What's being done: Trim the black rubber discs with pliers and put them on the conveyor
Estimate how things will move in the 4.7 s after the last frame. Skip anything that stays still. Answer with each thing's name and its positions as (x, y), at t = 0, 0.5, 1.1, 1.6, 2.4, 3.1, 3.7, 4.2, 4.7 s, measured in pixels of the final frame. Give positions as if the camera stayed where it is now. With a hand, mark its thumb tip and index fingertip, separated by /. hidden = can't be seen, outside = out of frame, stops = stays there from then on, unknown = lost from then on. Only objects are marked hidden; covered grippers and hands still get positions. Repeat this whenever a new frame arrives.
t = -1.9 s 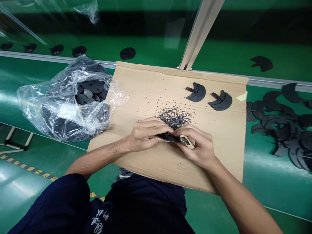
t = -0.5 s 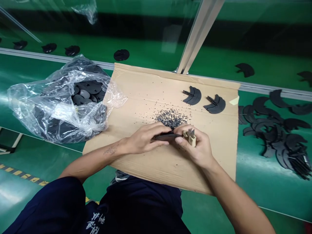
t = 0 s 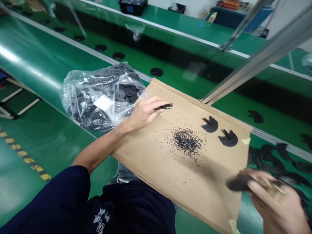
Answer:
yellow-handled pliers: (271, 187) (221, 173) (187, 171) (184, 170) (183, 167) (182, 165) (181, 165) (179, 165) (182, 174)
black oval rubber disc: (240, 183) (203, 168) stops
black crescent piece with stem: (164, 107) (172, 139) (173, 166) (173, 167) (173, 169) (173, 163) (177, 172) (181, 166) (167, 164)
left hand: (169, 113)/(174, 110) (176, 139)/(178, 135) (174, 166)/(186, 159) (174, 165)/(182, 159) (174, 164)/(181, 161) (173, 163)/(188, 164) (177, 166)/(176, 161) (180, 160)/(194, 162) (163, 162)/(172, 166)
right hand: (229, 158)/(221, 163) (214, 168)/(211, 166) (202, 175)/(197, 178) (200, 172)/(195, 176) (198, 167)/(195, 171) (195, 173)/(189, 174) (191, 174)/(185, 177) (189, 177)/(182, 174) (189, 176)/(186, 178)

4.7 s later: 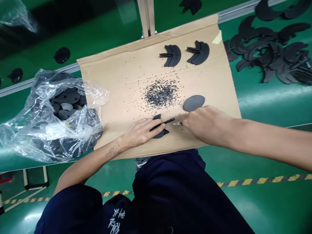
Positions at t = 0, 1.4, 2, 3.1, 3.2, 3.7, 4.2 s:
yellow-handled pliers: (178, 124) hidden (180, 119) (164, 117) (160, 119) (165, 121) (165, 118)
black crescent piece with stem: (159, 127) (154, 128) (150, 125) hidden hidden hidden hidden
black crescent piece with stem: (191, 5) (191, 5) (191, 5) (191, 5) (191, 5) (191, 5) outside
left hand: (154, 129)/(165, 126) (149, 125)/(150, 127) (155, 124)/(154, 124) unknown

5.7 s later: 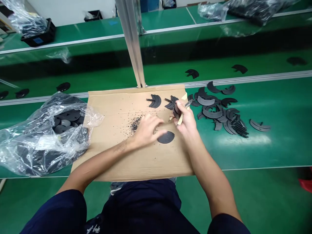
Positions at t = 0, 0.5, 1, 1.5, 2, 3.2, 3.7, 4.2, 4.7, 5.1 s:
yellow-handled pliers: (183, 112) (170, 112) (152, 117) (148, 120) (145, 122) (145, 129) (146, 129) (146, 130) (153, 116) (160, 114)
black oval rubber disc: (166, 137) (144, 119) (139, 119) (139, 124) (139, 126) (138, 129) (138, 130) (137, 132) (132, 123) (132, 126)
black crescent piece with stem: (176, 110) (158, 117) (146, 117) (142, 120) (140, 121) (132, 125) (132, 126) (131, 129) (129, 120) (129, 124)
left hand: (165, 128)/(164, 120) (143, 119)/(145, 119) (132, 114)/(133, 116) (131, 119)/(136, 111) (131, 121)/(135, 111) (132, 127)/(135, 121) (131, 129)/(133, 121) (132, 130)/(133, 124) (129, 122)/(131, 117) (132, 126)/(132, 121)
right hand: (174, 100)/(177, 103) (158, 103)/(164, 106) (140, 116)/(144, 116) (136, 121)/(141, 121) (132, 123)/(140, 124) (139, 126)/(134, 125) (138, 129)/(135, 126) (138, 129)/(135, 127) (143, 122)/(146, 118) (152, 118)/(151, 108)

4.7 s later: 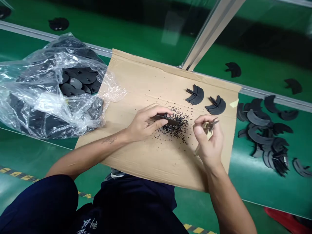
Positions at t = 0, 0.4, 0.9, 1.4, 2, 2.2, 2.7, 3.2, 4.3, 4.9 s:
yellow-handled pliers: (209, 127) (224, 129) (181, 128) (179, 128) (182, 137) (184, 146) (184, 132) (181, 133) (182, 127) (203, 127)
black oval rubber disc: (166, 120) (163, 124) (162, 127) (162, 129) (166, 131) (166, 131) (167, 135) (166, 136) (165, 126) (141, 46)
black crescent piece with stem: (169, 118) (166, 122) (165, 126) (164, 128) (169, 128) (168, 128) (167, 131) (165, 132) (166, 124) (143, 44)
left hand: (169, 123)/(174, 115) (171, 128)/(172, 121) (171, 130)/(173, 123) (172, 132)/(173, 125) (169, 127)/(170, 124) (163, 122)/(171, 122) (163, 129)/(177, 127) (162, 131)/(175, 128) (169, 129)/(175, 122) (145, 46)/(147, 36)
right hand: (189, 129)/(192, 124) (203, 128)/(207, 114) (179, 126)/(176, 122) (180, 125)/(177, 123) (174, 131)/(172, 130) (175, 136)/(172, 132) (184, 127)/(179, 122) (186, 125)/(181, 121) (186, 126)/(181, 121) (202, 128)/(202, 118)

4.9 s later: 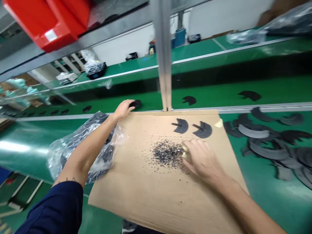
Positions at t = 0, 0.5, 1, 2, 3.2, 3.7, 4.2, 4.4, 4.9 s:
yellow-handled pliers: (184, 151) (175, 156) (188, 150) (177, 142) (174, 154) (170, 167) (170, 168) (170, 167) (169, 161)
black oval rubber disc: (136, 105) (123, 107) stops
black crescent piece with stem: (136, 103) (124, 106) stops
black crescent piece with stem: (190, 100) (190, 100) (192, 104) (163, 149) (164, 155) (152, 160) (154, 159) (152, 159) (158, 159)
black oval rubber disc: hidden hidden hidden (104, 132) (155, 156) (153, 162) stops
left hand: (134, 107)/(135, 102) (171, 118)/(165, 121) (186, 102)/(189, 101) (99, 131)/(104, 128) (152, 153)/(150, 150) (155, 164)/(157, 155) (154, 162)/(157, 155) (156, 164)/(157, 155) (155, 157)/(156, 153)
right hand: (184, 151)/(181, 142) (185, 157)/(173, 151) (193, 148)/(186, 138) (165, 142)/(172, 144) (160, 156)/(165, 155) (162, 164)/(158, 160) (162, 164)/(158, 162) (162, 163)/(158, 162) (155, 162)/(161, 160)

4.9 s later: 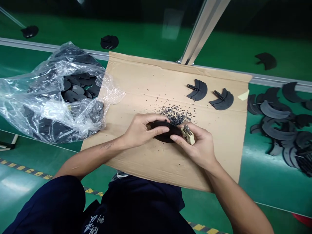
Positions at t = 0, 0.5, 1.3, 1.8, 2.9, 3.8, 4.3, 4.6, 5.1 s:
yellow-handled pliers: (188, 135) (186, 141) (197, 134) (182, 135) (175, 149) (181, 136) (189, 126) (185, 127) (189, 129)
black crescent piece with stem: (173, 131) (166, 131) (164, 129) (164, 134) (172, 130) (168, 137) (168, 125) (154, 62) hidden
black oval rubber disc: (166, 132) (166, 133) (164, 133) (161, 135) (169, 132) (168, 140) (164, 126) (151, 64) hidden
left hand: (170, 127)/(170, 122) (170, 136)/(176, 128) (170, 138)/(172, 127) (171, 140)/(173, 132) (163, 126)/(172, 125) (167, 136)/(176, 134) (170, 131)/(172, 122) (145, 49)/(152, 59) (170, 53)/(167, 54)
right hand: (169, 134)/(175, 131) (176, 136)/(172, 135) (180, 131)/(180, 127) (181, 128)/(180, 128) (177, 137)/(173, 137) (182, 127)/(180, 126) (191, 125)/(185, 123) (190, 126)/(187, 127) (192, 131)/(194, 130)

